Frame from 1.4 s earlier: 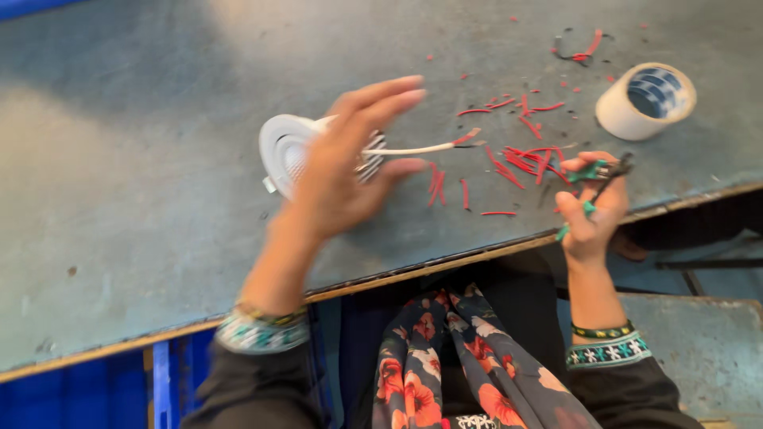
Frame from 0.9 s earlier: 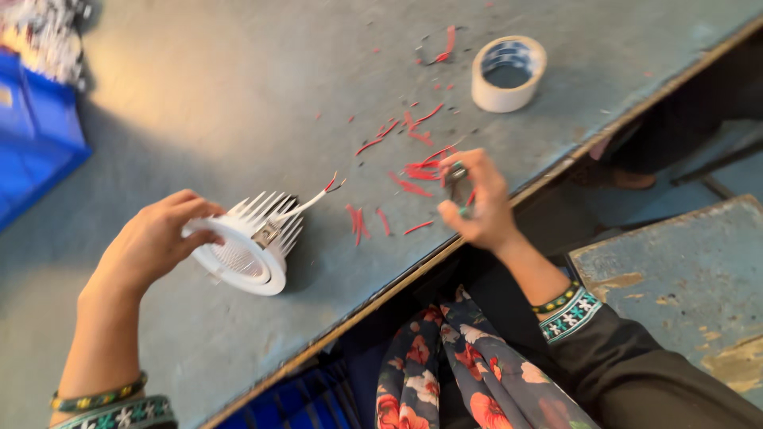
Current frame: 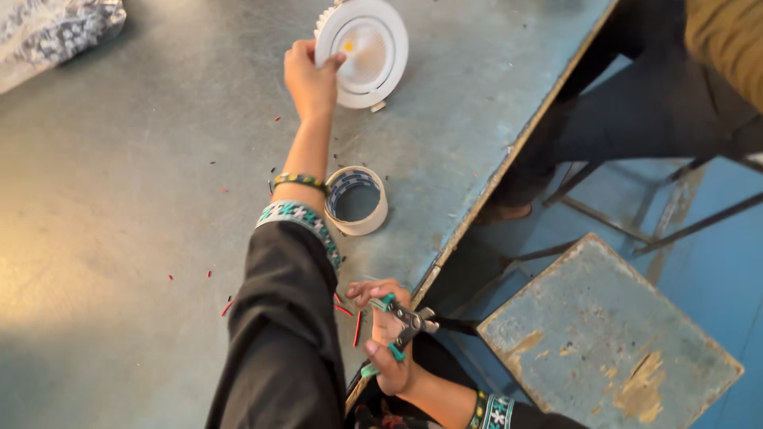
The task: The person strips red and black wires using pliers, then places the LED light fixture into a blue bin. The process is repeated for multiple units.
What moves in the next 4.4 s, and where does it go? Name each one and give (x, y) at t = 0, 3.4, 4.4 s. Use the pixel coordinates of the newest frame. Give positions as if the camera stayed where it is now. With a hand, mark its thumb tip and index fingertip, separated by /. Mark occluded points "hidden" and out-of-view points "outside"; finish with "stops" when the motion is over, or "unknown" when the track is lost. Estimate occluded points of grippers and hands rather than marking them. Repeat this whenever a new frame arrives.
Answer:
green-handled wire stripping pliers: (403, 325) hidden (428, 366)
left hand: (338, 58)/(319, 49) outside outside

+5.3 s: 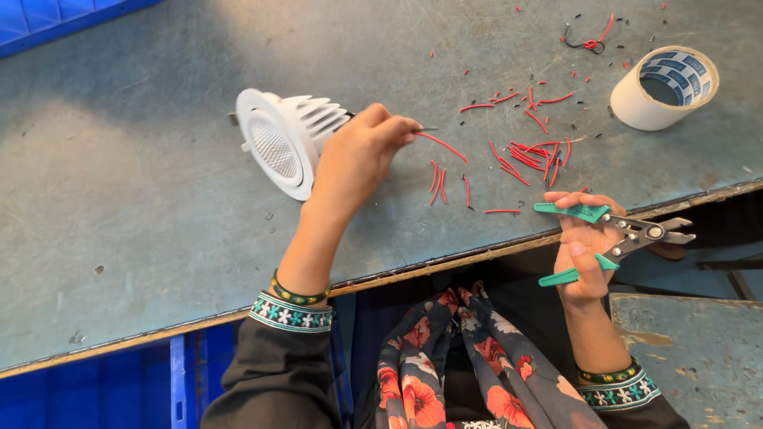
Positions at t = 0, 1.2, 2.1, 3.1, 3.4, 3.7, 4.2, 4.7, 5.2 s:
green-handled wire stripping pliers: (620, 236) (463, 135) (463, 148) (469, 148) (466, 149) stops
left hand: (411, 138)/(412, 129) (417, 134)/(418, 118) (421, 145)/(419, 134) (417, 143)/(416, 131) (420, 146)/(417, 132) stops
right hand: (575, 248)/(587, 200) (457, 154)/(456, 105) (454, 156)/(467, 122) (464, 160)/(475, 132) (461, 163)/(471, 128) (460, 164)/(468, 125) (464, 161)/(473, 134) (458, 165)/(471, 137) (459, 172)/(464, 135)

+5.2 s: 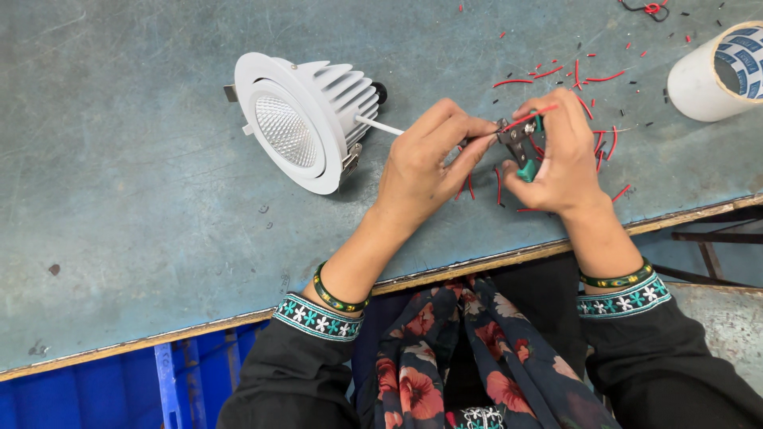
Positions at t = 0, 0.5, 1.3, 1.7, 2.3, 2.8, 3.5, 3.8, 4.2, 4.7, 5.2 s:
green-handled wire stripping pliers: (522, 142) (524, 142) (525, 140) (522, 142) (526, 141) (536, 128) (531, 133) stops
right hand: (509, 162)/(526, 120) (512, 159)/(528, 116) (515, 153)/(533, 123) (513, 157)/(529, 119) (515, 147)/(532, 120) (513, 150)/(536, 103) (509, 151)/(533, 106) (508, 150)/(534, 106) (508, 149)/(533, 106) (511, 141)/(536, 116) (516, 137)/(538, 116)

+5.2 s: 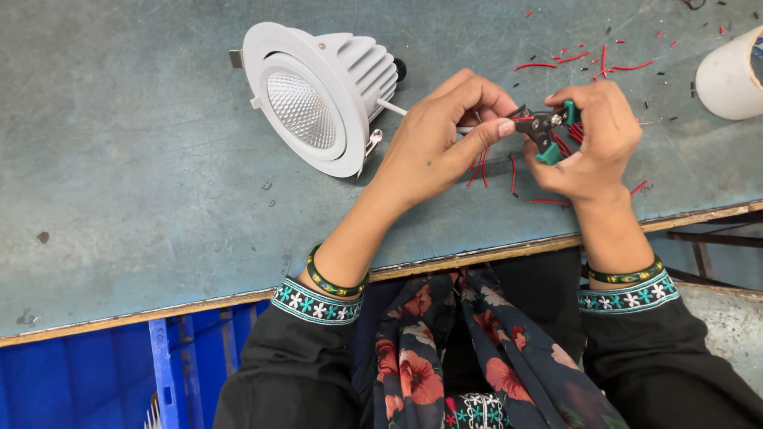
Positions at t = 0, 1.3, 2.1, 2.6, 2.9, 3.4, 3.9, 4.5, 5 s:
green-handled wire stripping pliers: (545, 127) (545, 127) (536, 139) (531, 159) (548, 150) (560, 122) (541, 113) (545, 106) (529, 125)
white round LED light fixture: (320, 95) (323, 98) (326, 100) (342, 100) (347, 99) (342, 94) (343, 94) (335, 87) (342, 100)
left hand: (509, 128)/(503, 115) (511, 127)/(506, 111) (515, 134)/(502, 128) (517, 119)/(510, 125) (518, 113)/(515, 115) (500, 107)/(506, 106) (515, 135)/(518, 115) (501, 134)/(491, 129) (503, 141)/(495, 130)
right hand: (532, 129)/(558, 107) (531, 128)/(556, 109) (506, 149)/(530, 129) (506, 189)/(509, 164) (541, 178)/(525, 158) (529, 143)/(539, 97) (507, 134)/(536, 85) (516, 136)/(544, 87) (506, 148)/(529, 96)

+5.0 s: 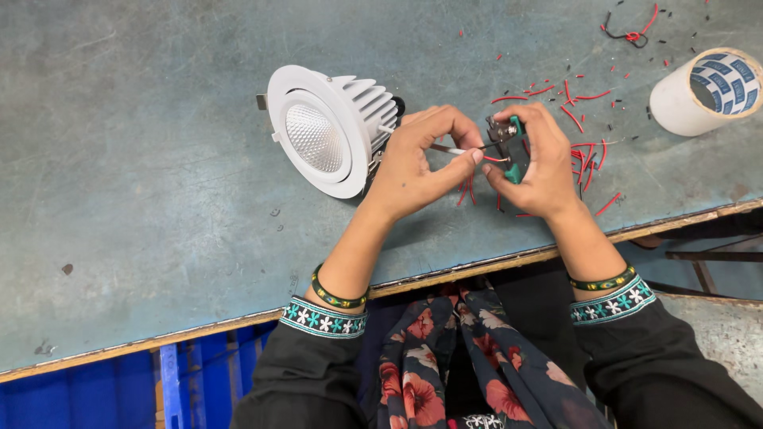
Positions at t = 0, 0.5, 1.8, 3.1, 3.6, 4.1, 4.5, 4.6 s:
green-handled wire stripping pliers: (505, 143) (506, 152) (513, 155) (589, 101) (633, 104) (633, 113) (653, 128) (657, 132)
white round LED light fixture: (330, 127) (325, 127) (324, 124) (322, 117) (349, 109) outside outside outside
left hand: (478, 158)/(470, 148) (478, 157)/(473, 148) (481, 157)/(474, 153) (475, 149)/(467, 107) (356, 144)/(295, 91) outside outside outside
right hand: (487, 165)/(503, 117) (487, 171)/(501, 125) (500, 158)/(516, 143) (568, 133)/(549, 87) (630, 115)/(604, 81) (636, 109)/(609, 88) (656, 118)/(631, 97) (656, 119)/(630, 98)

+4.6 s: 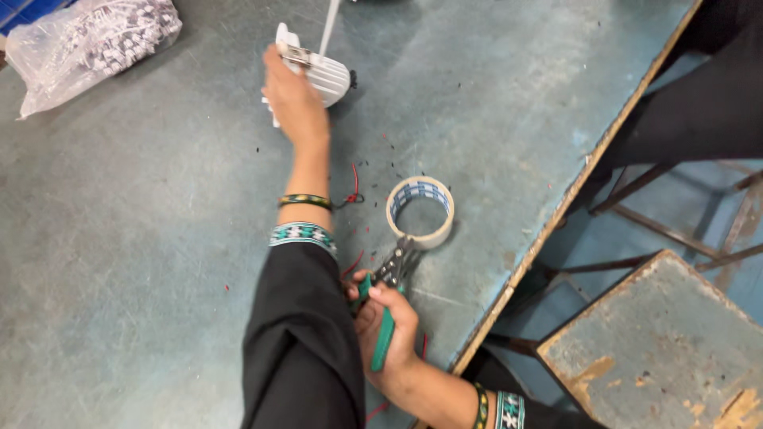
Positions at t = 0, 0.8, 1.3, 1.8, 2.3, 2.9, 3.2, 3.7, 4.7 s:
green-handled wire stripping pliers: (389, 288) (364, 282) (323, 333) (284, 382) (247, 428) (326, 388) (371, 371) (369, 384) (384, 387)
white round LED light fixture: (312, 76) (289, 201) stops
left hand: (300, 70)/(277, 43) (122, 405)/(109, 388) outside outside outside outside outside outside (310, 413)/(291, 402)
right hand: (376, 287)/(356, 278) (369, 268)/(342, 271) unknown

